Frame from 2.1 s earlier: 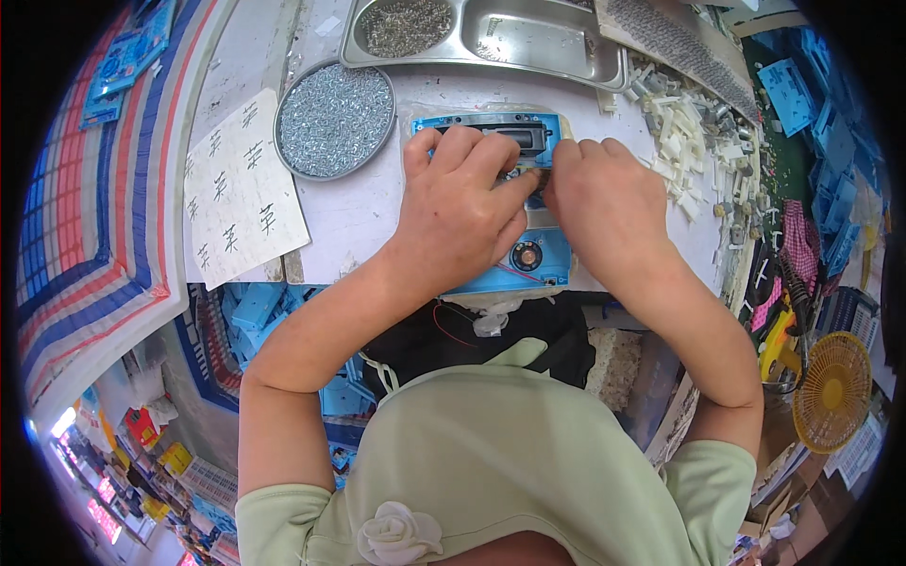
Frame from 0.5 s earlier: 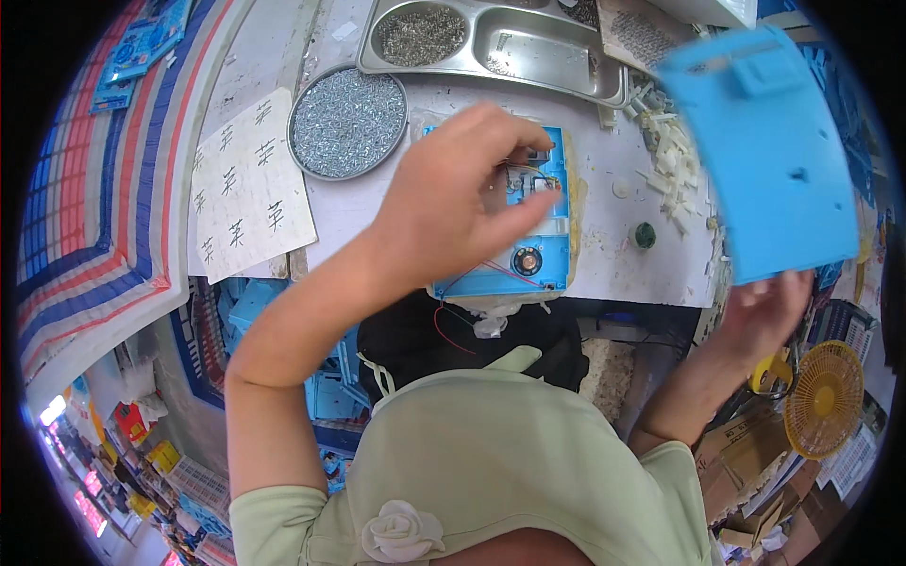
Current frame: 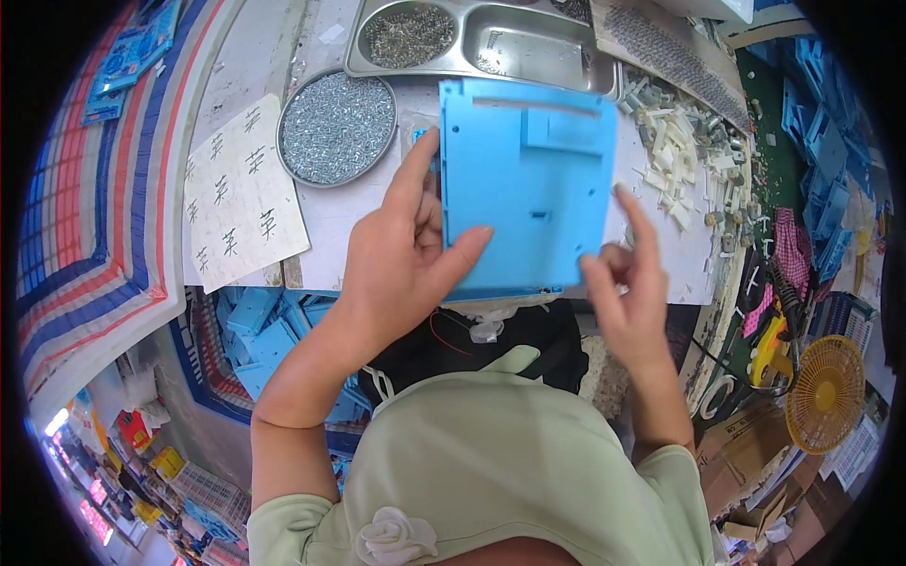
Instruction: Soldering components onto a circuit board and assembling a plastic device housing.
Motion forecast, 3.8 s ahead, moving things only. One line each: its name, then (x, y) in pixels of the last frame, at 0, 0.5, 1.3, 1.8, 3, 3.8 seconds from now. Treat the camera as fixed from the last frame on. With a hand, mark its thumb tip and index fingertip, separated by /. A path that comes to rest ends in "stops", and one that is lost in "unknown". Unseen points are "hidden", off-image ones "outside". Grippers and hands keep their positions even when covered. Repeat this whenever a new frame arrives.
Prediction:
blue plastic housing cover: (525, 187) (490, 212) stops
left hand: (475, 231)/(440, 153) (452, 250)/(413, 175) (335, 150)/(328, 148) (316, 130)/(309, 128) (441, 165)/(417, 171) (381, 171)/(377, 163)
right hand: (584, 257)/(612, 192) (549, 263)/(551, 201) (403, 134)/(406, 125) (384, 76)/(390, 68) (551, 136)/(560, 127) (377, 90)/(374, 81)

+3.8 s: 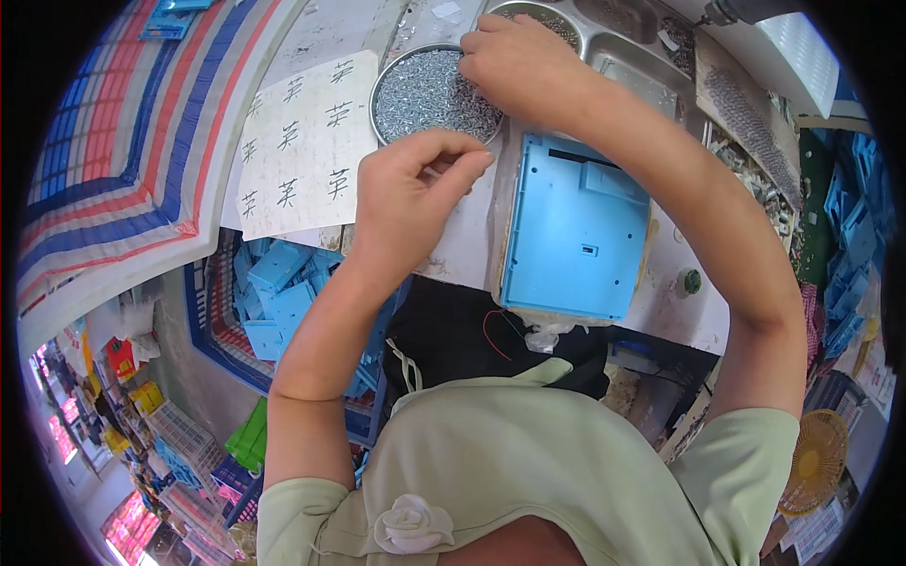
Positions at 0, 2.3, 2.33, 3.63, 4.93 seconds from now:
gray electric screwdriver: (747, 8) (814, 337) (813, 356) (752, 414) (799, 303)
left hand: (485, 163)/(482, 153) (570, 288)/(570, 277) (585, 318)/(588, 306) (582, 271)/(582, 264) (582, 267)/(590, 254)
right hand: (484, 80)/(483, 70) (821, 356)/(831, 302) (817, 401)/(834, 352) (663, 397)/(692, 370) (726, 320)/(722, 266)

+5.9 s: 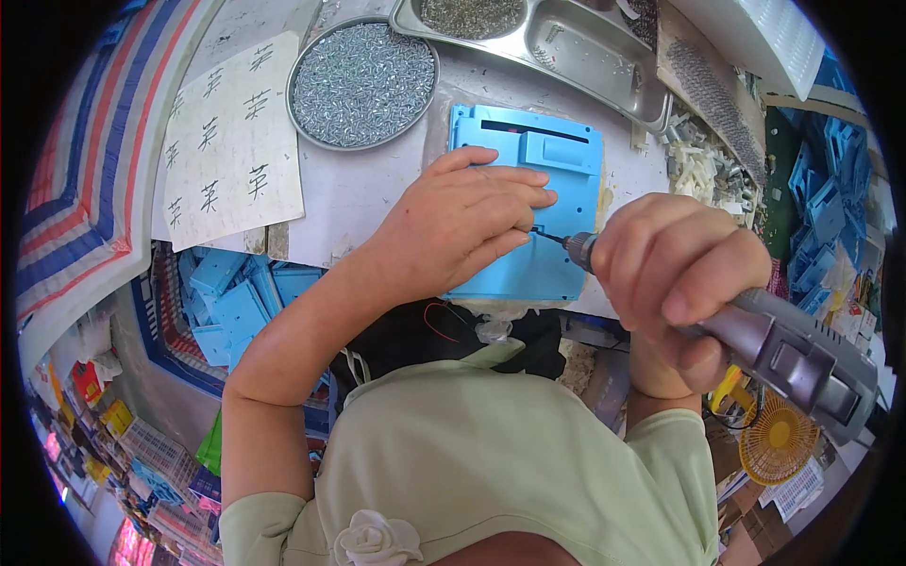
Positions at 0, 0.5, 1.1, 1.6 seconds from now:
gray electric screwdriver: (757, 337) (731, 355) (758, 315) (782, 137)
right hand: (694, 406)/(684, 316) (596, 350)/(616, 283) (642, 296)/(661, 253) (706, 122)/(691, 113)

